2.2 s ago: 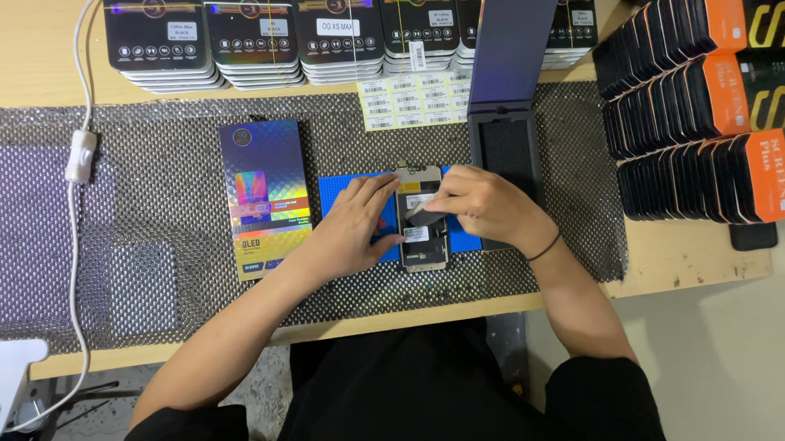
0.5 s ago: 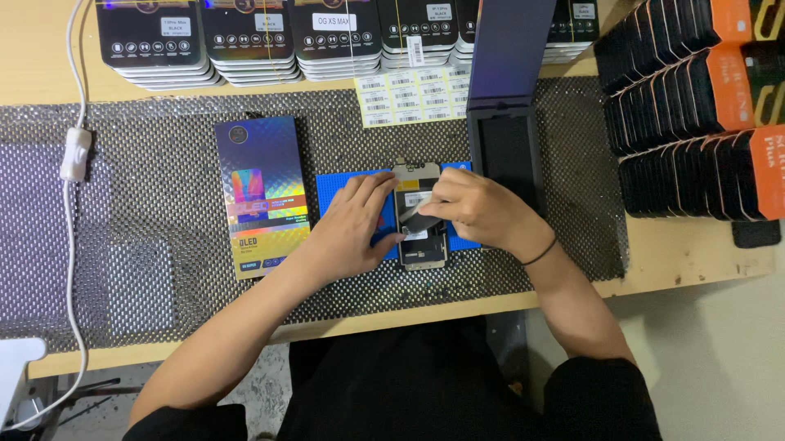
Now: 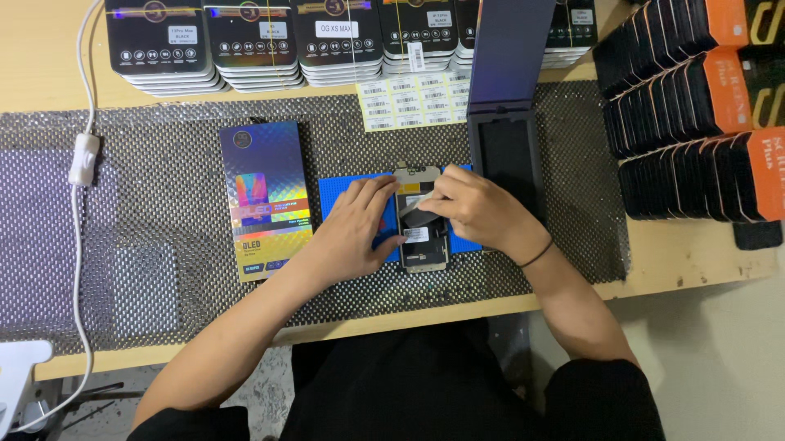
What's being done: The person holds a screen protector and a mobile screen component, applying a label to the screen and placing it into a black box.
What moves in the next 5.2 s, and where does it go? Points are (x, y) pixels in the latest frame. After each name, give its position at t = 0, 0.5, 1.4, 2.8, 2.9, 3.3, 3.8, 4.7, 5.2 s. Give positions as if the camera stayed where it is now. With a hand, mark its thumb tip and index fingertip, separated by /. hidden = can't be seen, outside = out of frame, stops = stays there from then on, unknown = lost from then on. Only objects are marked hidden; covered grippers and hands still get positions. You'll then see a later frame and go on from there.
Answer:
black squeegee card with grey edge: (424, 213) (427, 215) (422, 208) (426, 206) (430, 210) (438, 210) (405, 224) (391, 197) (390, 199)
left hand: (401, 242)/(398, 186) (402, 241)/(398, 186) (402, 242)/(398, 187) (408, 240)/(406, 187) (411, 235)/(417, 203) (401, 209)/(401, 184) (386, 211)/(381, 228) (394, 183)/(388, 191) (393, 183)/(388, 191)
right hand: (448, 194)/(427, 213) (451, 196)/(430, 214) (448, 192)/(430, 208) (444, 197)/(432, 209) (436, 207)/(431, 215) (434, 215)/(433, 206) (413, 269)/(420, 239) (420, 263)/(423, 232) (420, 263)/(423, 233)

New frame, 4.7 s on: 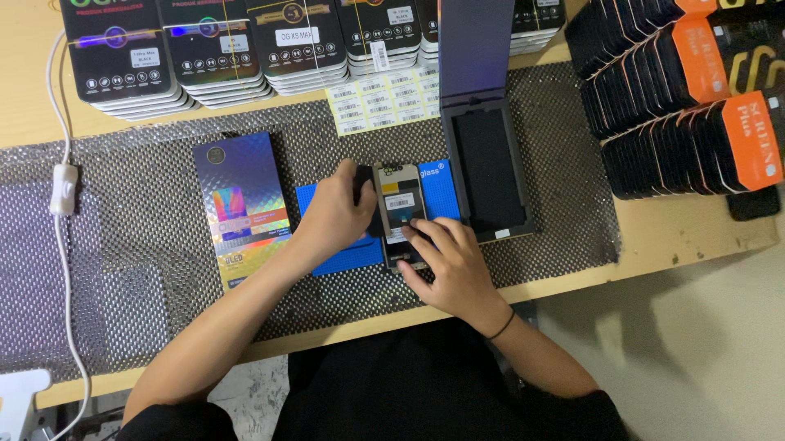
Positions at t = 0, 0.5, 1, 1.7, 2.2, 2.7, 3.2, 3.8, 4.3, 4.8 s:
black squeegee card with grey edge: (367, 201) (365, 202) (375, 230) (379, 229) (377, 227) (374, 225) (368, 226) stops
left hand: (368, 186)/(363, 194) (366, 187)/(362, 195) (371, 217)/(368, 225) (374, 215)/(371, 221) (377, 213)/(371, 220) (375, 213)/(369, 219) (367, 213)/(363, 224) (364, 212)/(360, 223) stops
right hand: (402, 264)/(403, 232) (402, 264)/(403, 234) (405, 260)/(402, 230) (411, 267)/(404, 226) (411, 265)/(404, 226) (417, 255)/(409, 223) (407, 220)/(417, 207) (404, 221)/(411, 210) (401, 220)/(407, 212) (404, 221)/(412, 216)

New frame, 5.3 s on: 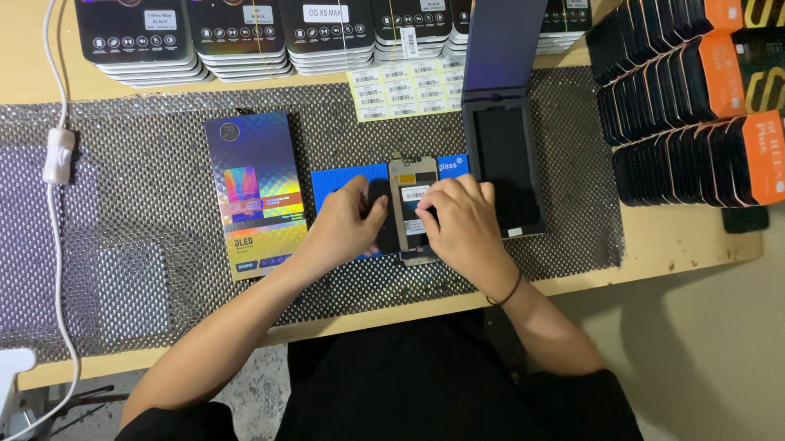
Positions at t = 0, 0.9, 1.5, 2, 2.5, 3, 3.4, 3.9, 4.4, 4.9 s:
black squeegee card with grey edge: (385, 217) (386, 216) (387, 215) (400, 213) (424, 218) (413, 211) (412, 216) (402, 205) (399, 210) (393, 217)
left hand: (386, 200)/(376, 215) (385, 199)/(377, 213) (388, 201)/(380, 213) (400, 201)/(390, 210) (421, 218)/(432, 216) (425, 220)/(426, 214) (423, 224)/(427, 218) (415, 212)/(420, 204) (410, 221)/(417, 216) (406, 230)/(410, 224)
right hand: (420, 213)/(424, 213) (417, 213)/(420, 204) (423, 231)/(426, 230) (435, 236)/(440, 236) (484, 226)/(482, 230) (484, 229)/(479, 231) (483, 227)/(478, 232) (478, 227)/(476, 231) stops

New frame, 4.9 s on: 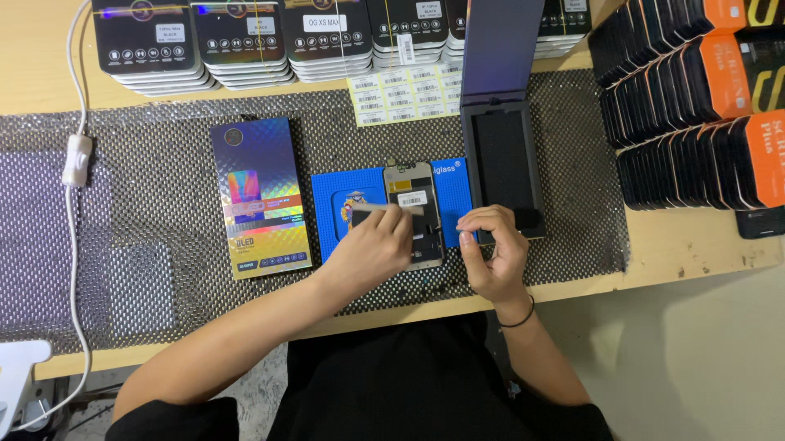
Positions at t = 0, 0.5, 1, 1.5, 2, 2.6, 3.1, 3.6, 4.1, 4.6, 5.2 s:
black squeegee card with grey edge: (386, 219) (394, 213) (395, 209) (398, 228) (401, 218) (411, 216) (413, 215) (416, 212) (419, 214) (414, 215) (408, 208)
left hand: (400, 232)/(404, 226) (402, 222)/(407, 219) (401, 220)/(404, 221) (406, 245)/(409, 241) (402, 233)/(410, 232) (409, 226)/(417, 227) (410, 222)/(417, 225) (415, 219)/(418, 226) (419, 222)/(418, 225) (415, 227)/(418, 229) (411, 200)/(416, 206)
right hand: (462, 228)/(462, 233) (464, 228)/(464, 232) (464, 229)/(464, 233) (436, 233)/(437, 233) (436, 236)/(437, 236) (436, 236)/(435, 233) (436, 236)/(436, 232) stops

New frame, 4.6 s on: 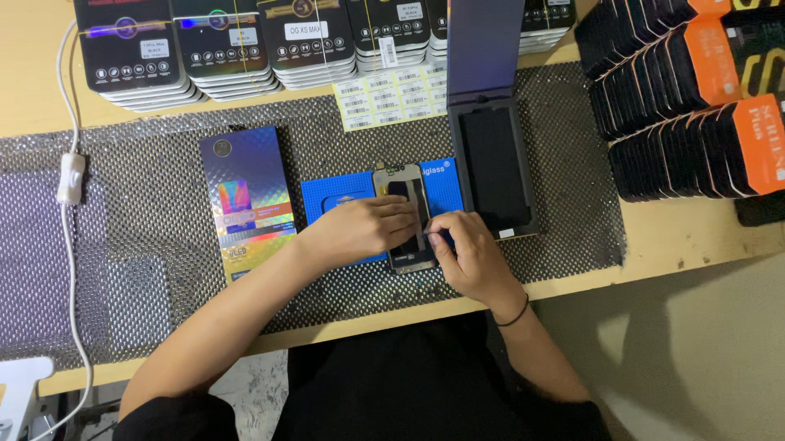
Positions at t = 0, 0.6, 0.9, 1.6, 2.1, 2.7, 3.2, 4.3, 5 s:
black squeegee card with grey edge: (404, 217) (394, 211) (381, 208) (389, 207) (386, 207) (384, 186) (395, 201) (397, 211) (401, 208)
left hand: (405, 229)/(409, 231) (398, 203)/(402, 209) (379, 216)/(392, 201) (399, 195)/(386, 208) (387, 197)/(381, 215) (385, 199)/(381, 187) (391, 215)/(393, 198) (389, 215)/(388, 216) (390, 218)/(394, 214)

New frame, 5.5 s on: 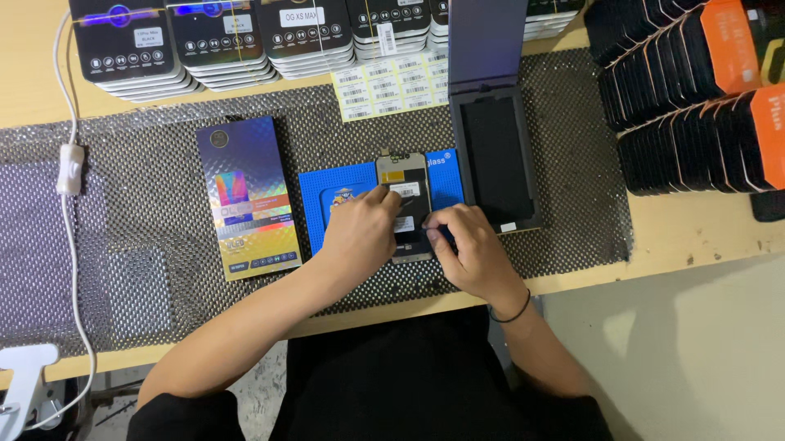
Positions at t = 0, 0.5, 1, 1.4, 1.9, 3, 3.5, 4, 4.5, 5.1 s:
black squeegee card with grey edge: (400, 203) (407, 205) (411, 206) (414, 206) (416, 191) (419, 188) (419, 188) (420, 191) (411, 192) (403, 185)
left hand: (383, 215)/(391, 212) (391, 215)/(400, 210) (387, 219)/(402, 204) (397, 221)/(407, 201) (400, 209)/(408, 192) (402, 205)/(408, 194) (401, 203)/(407, 192) (404, 207)/(411, 196) (394, 215)/(399, 199) (388, 205)/(394, 192)

